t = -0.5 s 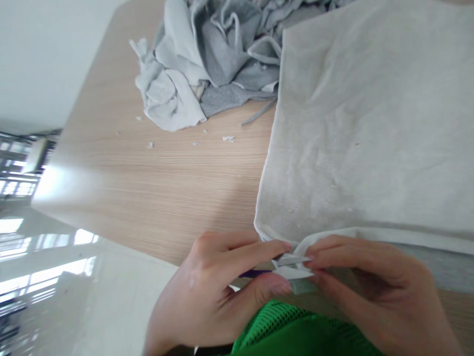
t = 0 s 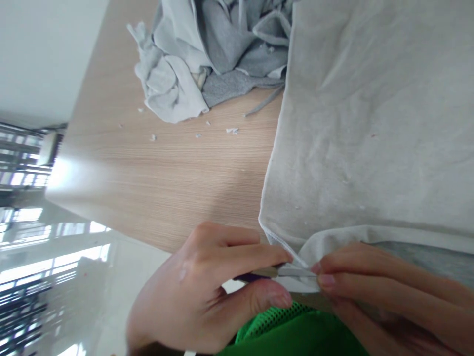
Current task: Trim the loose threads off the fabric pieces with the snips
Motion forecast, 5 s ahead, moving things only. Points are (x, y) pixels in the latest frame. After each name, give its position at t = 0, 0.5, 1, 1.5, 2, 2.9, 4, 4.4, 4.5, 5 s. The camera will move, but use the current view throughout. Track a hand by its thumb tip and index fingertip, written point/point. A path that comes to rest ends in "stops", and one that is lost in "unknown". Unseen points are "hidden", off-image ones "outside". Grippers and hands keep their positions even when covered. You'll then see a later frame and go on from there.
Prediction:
purple-handled thread snips: (265, 273) (268, 276) (280, 279) (279, 279) (286, 278) (264, 294) (299, 311) (302, 307) (302, 309) (311, 316)
light grey fabric piece: (376, 134) (370, 137) (378, 133) (388, 131) (397, 126) (400, 126) stops
left hand: (294, 287)/(295, 270) (291, 291)/(291, 274) (296, 301)/(293, 265) (300, 308)/(295, 262) (304, 305)/(298, 255) (297, 333)/(291, 260) (326, 354)/(315, 286) outside/(320, 278) outside/(321, 279) outside/(323, 293)
right hand: (327, 296)/(322, 298) (330, 287)/(317, 289) (328, 278)/(324, 287) (329, 276)/(328, 289) (329, 278)/(330, 288) (338, 285)/(343, 302) (339, 322)/(361, 333) (339, 324)/(360, 337) (342, 324)/(362, 335) (354, 332)/(363, 335)

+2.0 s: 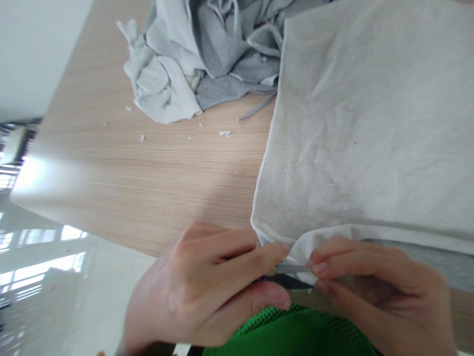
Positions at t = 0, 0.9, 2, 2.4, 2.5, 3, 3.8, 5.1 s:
purple-handled thread snips: (277, 276) (256, 291) (288, 305) (291, 301) (291, 303) (299, 309) (296, 313) (298, 309)
left hand: (293, 299)/(288, 254) (286, 324)/(281, 258) (312, 341)/(304, 281) outside/(307, 274) outside/(309, 274) outside/(311, 288) outside/(322, 304) outside/(306, 292)
right hand: (316, 275)/(316, 283) (324, 280)/(328, 294) (324, 314)/(341, 319) (324, 316)/(341, 322) (327, 316)/(342, 321) (337, 321)/(343, 320) (343, 324)/(339, 323) (335, 322)/(341, 323)

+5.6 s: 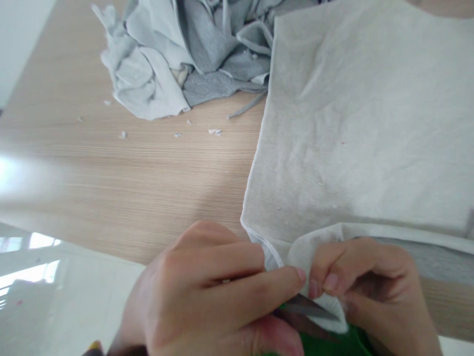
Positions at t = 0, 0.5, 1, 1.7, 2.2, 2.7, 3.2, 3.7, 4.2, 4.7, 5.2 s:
purple-handled thread snips: (298, 312) (303, 307) (306, 294) (307, 290) (298, 290) (296, 299) (301, 292) (276, 265) (266, 267) (267, 273) (243, 270)
light grey fabric piece: (364, 140) (367, 142) (373, 140) (374, 140) (375, 139) (371, 140) (372, 140) (370, 139) (380, 141) (394, 147) (369, 138)
left hand: outside/(300, 282) outside/(303, 284) (340, 344)/(301, 280) (349, 347)/(313, 264) (340, 339)/(322, 275) (330, 339)/(314, 287) (342, 325)/(313, 275) (304, 292)/(304, 266) (312, 310)/(302, 257) (277, 263)/(300, 275) (263, 270)/(280, 277)
right hand: (319, 309)/(333, 299) (327, 310)/(341, 296) (328, 298)/(339, 281) (334, 293)/(345, 272) (324, 301)/(352, 285) (321, 303)/(344, 293) (322, 301)/(346, 290) (310, 286)/(331, 277) (304, 281)/(321, 276) (303, 291)/(312, 288) (342, 228)/(351, 224)

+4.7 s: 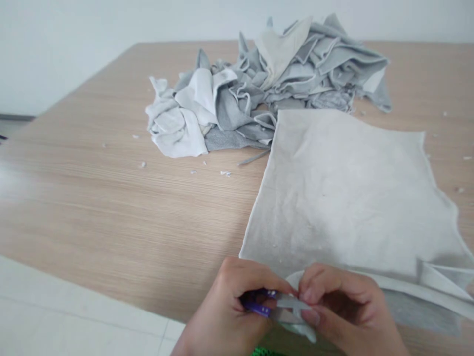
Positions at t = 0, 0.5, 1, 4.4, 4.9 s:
purple-handled thread snips: (268, 306) (249, 300) (265, 299) hidden hidden
light grey fabric piece: (351, 210) (337, 203) (334, 218) hidden hidden
left hand: (276, 297)/(295, 306) (267, 300)/(280, 306) (270, 302)/(288, 299) unknown
right hand: (299, 319)/(306, 314) (324, 262)/(330, 260) (219, 137)/(227, 133) unknown

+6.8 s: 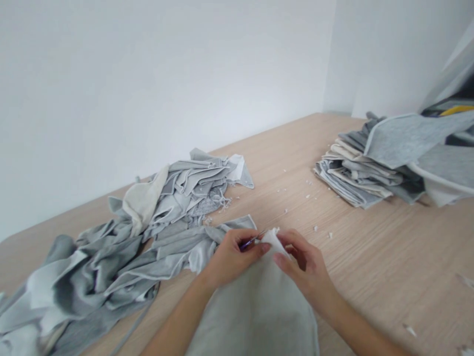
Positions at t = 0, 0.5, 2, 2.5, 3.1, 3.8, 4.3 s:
purple-handled thread snips: (250, 242) (239, 269) (245, 280) (253, 275) (249, 260) (241, 246) (224, 236)
light grey fabric piece: (258, 309) (266, 306) (261, 327) (260, 333) (260, 330) (254, 335) (224, 340)
left hand: (273, 247)/(270, 254) (252, 286)/(262, 247) (265, 293)/(269, 261) (261, 286)/(267, 263) (264, 258)/(266, 273) (254, 243)/(255, 240) (239, 231)/(242, 228)
right hand: (275, 253)/(270, 242) (279, 242)/(273, 243) (269, 293)/(268, 291) (268, 289)/(269, 286) (268, 270)/(273, 280) (263, 279)/(265, 288) (261, 335)/(250, 331)

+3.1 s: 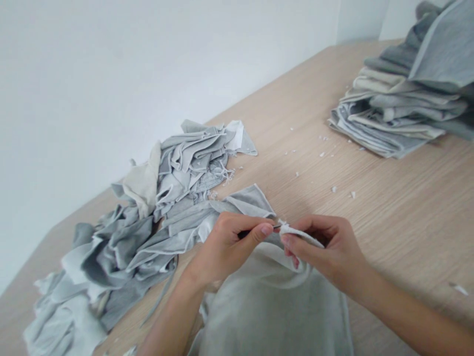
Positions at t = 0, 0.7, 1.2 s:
purple-handled thread snips: (256, 231) (247, 217) (225, 208)
light grey fabric piece: (276, 307) (270, 308) (238, 313)
left hand: (274, 228)/(277, 242) (261, 212)/(262, 208) (241, 201)/(246, 198)
right hand: (280, 241)/(287, 251) (275, 251)/(278, 258) (277, 304)/(265, 304)

